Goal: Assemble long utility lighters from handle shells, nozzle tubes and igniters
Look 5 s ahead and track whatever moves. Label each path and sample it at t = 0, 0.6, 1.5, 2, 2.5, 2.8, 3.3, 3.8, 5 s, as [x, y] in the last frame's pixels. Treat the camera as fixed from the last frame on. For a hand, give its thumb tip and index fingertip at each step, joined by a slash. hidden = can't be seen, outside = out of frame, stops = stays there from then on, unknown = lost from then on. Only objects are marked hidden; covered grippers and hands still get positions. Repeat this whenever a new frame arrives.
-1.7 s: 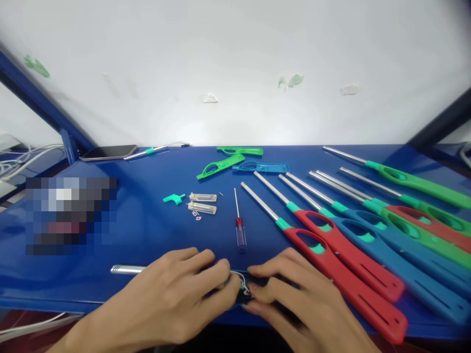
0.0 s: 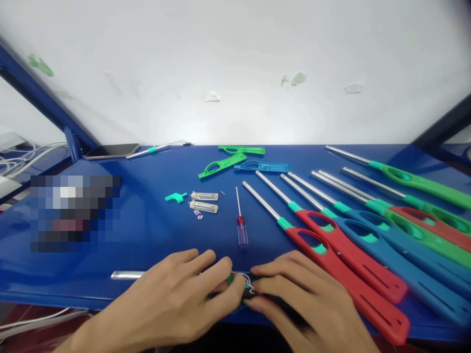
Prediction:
left hand: [228, 286]/[238, 280] [229, 290]/[240, 282] [228, 297]/[236, 291] [223, 294]/[235, 288] [227, 298]/[236, 292] [229, 302]/[235, 294] [227, 296]/[235, 290] [229, 295]/[234, 290] [231, 295]/[236, 293]
right hand: [258, 286]/[252, 297] [252, 286]/[257, 299] [248, 292]/[265, 300] [250, 296]/[253, 307] [250, 300]/[266, 312] [251, 299]/[263, 314] [253, 300]/[259, 308] [260, 294]/[248, 304] [253, 299]/[255, 321]

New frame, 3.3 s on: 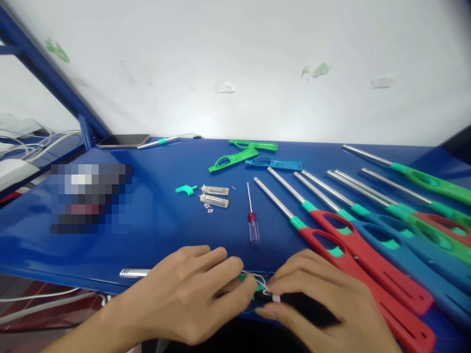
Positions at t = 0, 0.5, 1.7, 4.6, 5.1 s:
open blue lighter with nozzle tube: [253, 286] [253, 286] [253, 287] [248, 295] [248, 295]
left hand: [243, 292]/[248, 286] [245, 290]/[246, 286] [247, 291]/[248, 289] [226, 294]/[240, 291] [230, 293]/[240, 295]
right hand: [265, 297]/[271, 305] [273, 292]/[260, 301] [266, 296]/[269, 319] unknown

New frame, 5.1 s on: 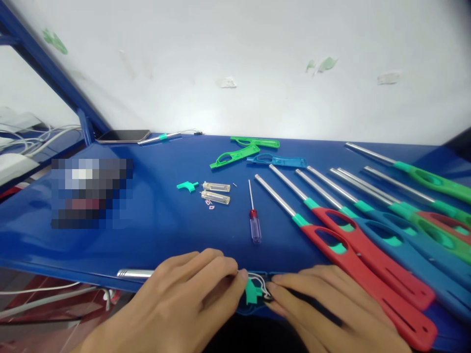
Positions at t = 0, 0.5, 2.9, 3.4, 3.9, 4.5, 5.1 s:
open blue lighter with nozzle tube: [250, 291] [249, 293] hidden [241, 293] [242, 275] [250, 272] [262, 277]
left hand: [233, 288]/[241, 291] [229, 312]/[244, 288] unknown

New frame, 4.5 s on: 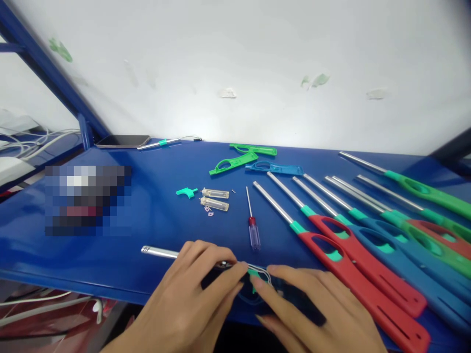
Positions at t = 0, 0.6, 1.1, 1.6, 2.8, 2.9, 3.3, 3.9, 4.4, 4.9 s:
open blue lighter with nozzle tube: [249, 280] [261, 285] [261, 282] [242, 274] stops
clear fuel cartridge: [215, 204] [215, 204] [215, 204] [215, 204] [206, 200] [205, 194] [259, 173] [298, 211] [265, 228] [259, 227]
small white plastic valve lever: [207, 209] [207, 209] [207, 209] [207, 209] [207, 209] [207, 209] [207, 209] hidden hidden [233, 211]
left hand: [227, 277]/[248, 274] [256, 286]/[260, 294] [261, 299]/[269, 273] [184, 208]/[208, 202] [179, 195]/[189, 184] [179, 197]/[191, 188] [194, 205]/[207, 204] [189, 208]/[202, 215] [227, 195]/[235, 207] [237, 203]/[242, 210]
right hand: [276, 306]/[257, 284] [281, 293]/[271, 263] [279, 292]/[266, 278] [295, 272]/[278, 266] [213, 206]/[218, 198] [215, 200]/[220, 192] [261, 181]/[266, 184] [294, 220]/[297, 222] [260, 232]/[252, 230] [255, 231]/[245, 227]

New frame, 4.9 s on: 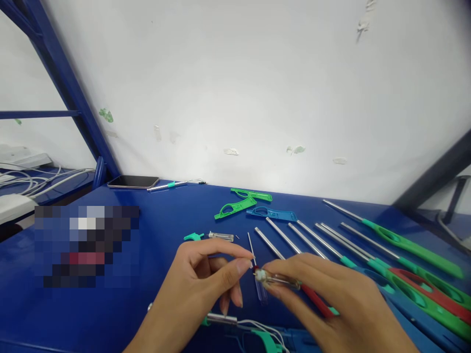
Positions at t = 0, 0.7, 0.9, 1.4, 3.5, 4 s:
clear fuel cartridge: [277, 279] [272, 273] [271, 274] [262, 278] [300, 349] [299, 347]
small white plastic valve lever: [252, 263] [253, 268] [253, 270] [248, 278] outside outside
left hand: [258, 257]/[257, 261] [258, 259]/[255, 268] [259, 264]/[249, 271] [251, 268]/[209, 279] unknown
right hand: [271, 282]/[262, 278] [275, 273]/[268, 275] [280, 273]/[267, 275] [281, 272]/[258, 274] [321, 328]/[295, 339] [310, 335]/[282, 324]

